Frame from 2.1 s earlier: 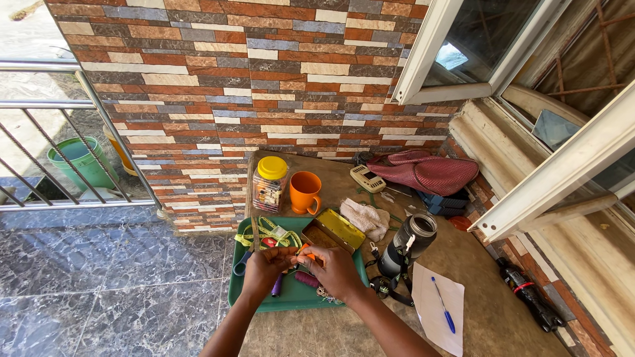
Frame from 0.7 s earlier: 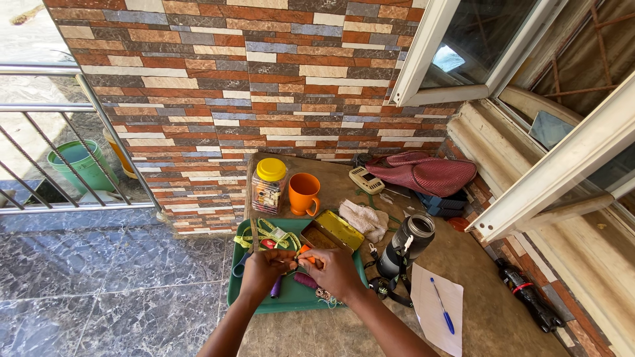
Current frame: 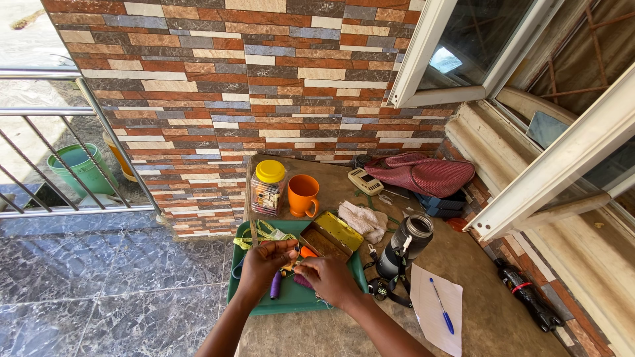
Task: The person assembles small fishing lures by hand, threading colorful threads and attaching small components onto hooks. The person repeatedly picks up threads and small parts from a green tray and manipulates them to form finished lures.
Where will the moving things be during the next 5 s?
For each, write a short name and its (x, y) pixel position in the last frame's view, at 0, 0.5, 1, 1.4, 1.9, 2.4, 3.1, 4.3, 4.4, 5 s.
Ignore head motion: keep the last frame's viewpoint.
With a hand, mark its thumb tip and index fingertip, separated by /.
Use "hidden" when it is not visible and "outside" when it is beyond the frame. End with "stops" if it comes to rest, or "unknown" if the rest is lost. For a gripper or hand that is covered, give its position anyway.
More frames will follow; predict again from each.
tangle of multicolored threads: (323, 300) (310, 293) (325, 289) (318, 294) (313, 296) (322, 292) (304, 295) (307, 309) (304, 306) (314, 294)
small metal bobbin with dark thread: (297, 248) (287, 256) (304, 261) (299, 252) (294, 257) (302, 263) (289, 252) (295, 256) (290, 254) (301, 272)
left hand: (293, 254)/(294, 243) (286, 261)/(282, 252) (300, 269)/(302, 259) (296, 257)/(295, 247) (290, 264)/(289, 254) (298, 269)/(300, 258) (287, 258)/(284, 248) (293, 262)/(291, 253) (288, 262)/(285, 252) (295, 279)/(297, 268)
right hand: (295, 270)/(298, 270) (297, 271)/(298, 266) (311, 253)/(311, 249) (302, 262)/(303, 261) (297, 268)/(297, 263) (306, 259)/(308, 256) (295, 277)/(295, 270) (294, 276)/(295, 276) (291, 280)/(291, 275) (302, 262)/(306, 261)

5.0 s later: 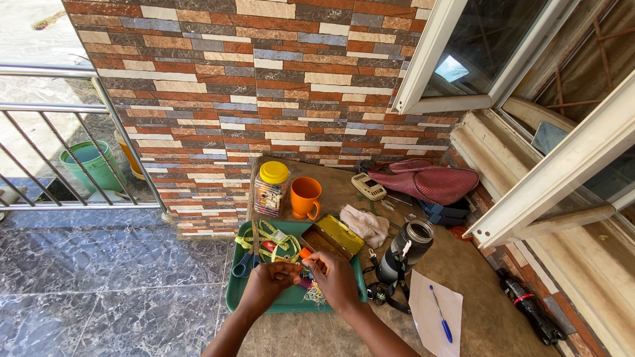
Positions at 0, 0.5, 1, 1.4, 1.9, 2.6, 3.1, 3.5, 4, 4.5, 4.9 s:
tangle of multicolored threads: (315, 294) (311, 303) (308, 304) (308, 294) (324, 308) (313, 306) (310, 289) (307, 301) (308, 277) (310, 284) (296, 296)
small metal bobbin with dark thread: (302, 272) (296, 261) (288, 258) (301, 274) (304, 268) (293, 272) (299, 272) (297, 273) (293, 255) (277, 260) (285, 262)
left hand: (296, 279)/(298, 268) (291, 265)/(292, 257) (285, 263)/(281, 254) (297, 278)/(299, 269) (301, 273)/(302, 265) (289, 279)/(288, 268) (292, 276)/(297, 267) (292, 273)/(298, 270) (281, 253)/(295, 253) (268, 258)/(285, 258) (276, 259)/(293, 266)
right hand: (304, 262)/(307, 261) (299, 269)/(300, 273) (293, 281)/(292, 277) (303, 265)/(304, 271) (307, 269)/(308, 272) (296, 282)/(295, 278) (304, 271)/(305, 270) (296, 283)/(298, 283) (311, 279)/(313, 267) (312, 284)/(313, 282) (306, 286)/(305, 283)

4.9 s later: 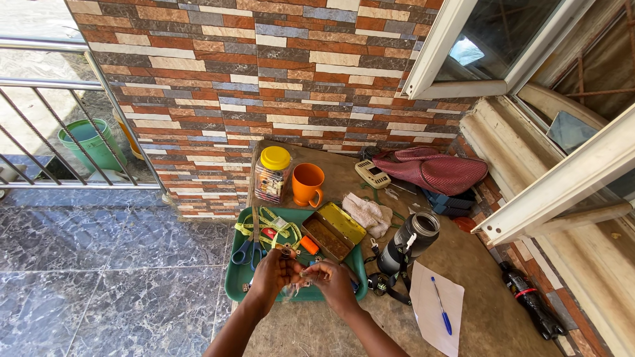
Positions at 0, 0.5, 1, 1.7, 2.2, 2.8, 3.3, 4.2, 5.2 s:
tangle of multicolored threads: (296, 287) (308, 263) (308, 266) (364, 251) (351, 258) (318, 260) (305, 269) (338, 239) (376, 265)
left hand: (277, 249)/(293, 256) (275, 263)/(292, 273) (305, 284)/(299, 278) (264, 277)/(260, 276) (252, 264)/(248, 263) (298, 259)/(291, 258) (295, 261)/(291, 261) (277, 290)/(266, 290) (76, 242)/(86, 253)
right hand: (306, 277)/(306, 273) (317, 274)/(320, 270) (318, 277)/(323, 267) (378, 243)/(376, 248) (358, 252)/(358, 254) (344, 252)/(344, 255) (310, 259)/(306, 249) (352, 237)/(350, 230) (389, 264)/(386, 259)

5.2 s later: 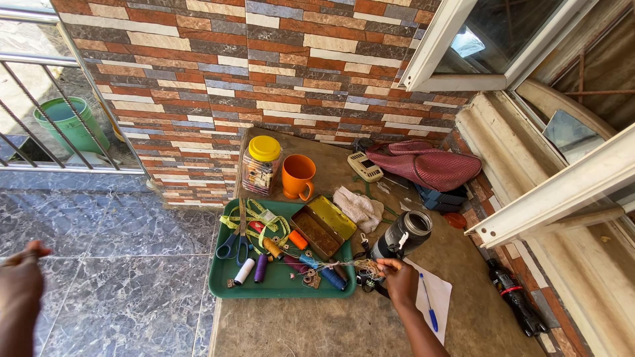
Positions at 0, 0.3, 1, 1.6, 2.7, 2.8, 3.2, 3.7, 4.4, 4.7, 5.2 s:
tangle of multicolored threads: (367, 266) (339, 272) (291, 258) (331, 272) (343, 274) stops
small metal bobbin with dark thread: hidden hidden hidden hidden hidden hidden (294, 268) (286, 258) (285, 262) (294, 267) (287, 251)
left hand: (40, 241)/(54, 253) (39, 239)/(44, 256) (301, 226)/(291, 234) (251, 213)/(265, 196) (272, 241)/(274, 240) (275, 247)/(281, 247) (286, 263)/(296, 265) (282, 265)/(287, 251) (283, 270)/(285, 255) (290, 276)/(292, 262) (287, 259)/(284, 246)
right hand: (381, 265)/(378, 260) (364, 266)/(360, 259) (286, 246)/(283, 246) (334, 253)/(345, 226) (277, 263)/(274, 255) (282, 259)/(278, 252) (298, 238)/(298, 240) (302, 248)/(302, 249) (292, 269)/(292, 268) (300, 255)/(302, 252) (283, 279)/(286, 274)

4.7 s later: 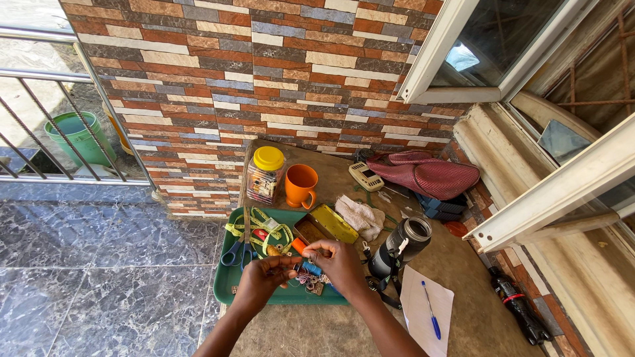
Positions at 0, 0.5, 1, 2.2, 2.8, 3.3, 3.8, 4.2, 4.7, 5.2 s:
small metal bobbin with dark thread: (299, 266) (292, 251) (291, 263) (283, 250) (298, 267) (290, 255) (288, 268) (298, 270) (293, 253) (290, 265)
left hand: (295, 274)/(297, 261) (292, 258)/(289, 246) (286, 272)/(286, 260) (281, 255)/(278, 247) (296, 274)/(297, 264) (288, 263)/(285, 254) (286, 274)/(283, 264) (294, 275)/(296, 267) (290, 257)/(290, 251) (286, 273)/(283, 262)
right hand: (304, 254)/(306, 251) (289, 276)/(291, 272) (298, 257)/(298, 252) (290, 270)/(288, 265) (304, 253)/(306, 251) (289, 281)/(290, 279) (296, 270)/(295, 265) (304, 267)/(304, 262) (293, 276)/(295, 272) (296, 270)/(296, 263)

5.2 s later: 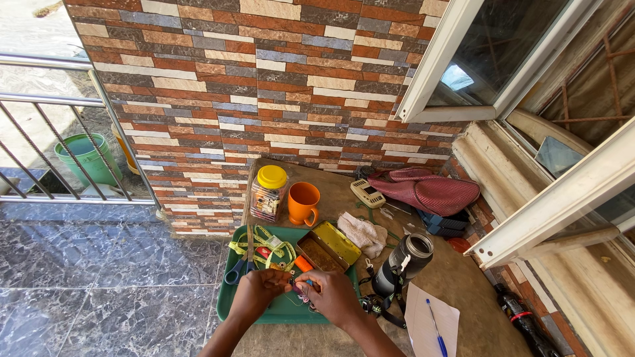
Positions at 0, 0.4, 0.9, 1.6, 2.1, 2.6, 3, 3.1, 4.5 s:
small metal bobbin with dark thread: (291, 281) (301, 286) (297, 275) (296, 287) (297, 280) (288, 269) (300, 284) stops
left hand: (287, 290)/(284, 278) (295, 292)/(297, 281) (294, 281)/(293, 272) (292, 293)/(293, 283) (294, 284)/(295, 274) (286, 275)/(283, 263) (296, 291)/(299, 278) (300, 293)/(302, 280) (301, 291)/(302, 280)
right hand: (297, 286)/(296, 280) (307, 275)/(310, 274) (296, 295)/(299, 294) (299, 287)/(299, 281) (297, 290)/(302, 290) (291, 292)/(293, 289) (305, 277)/(308, 274) (311, 274)/(313, 272) (311, 273)/(313, 270)

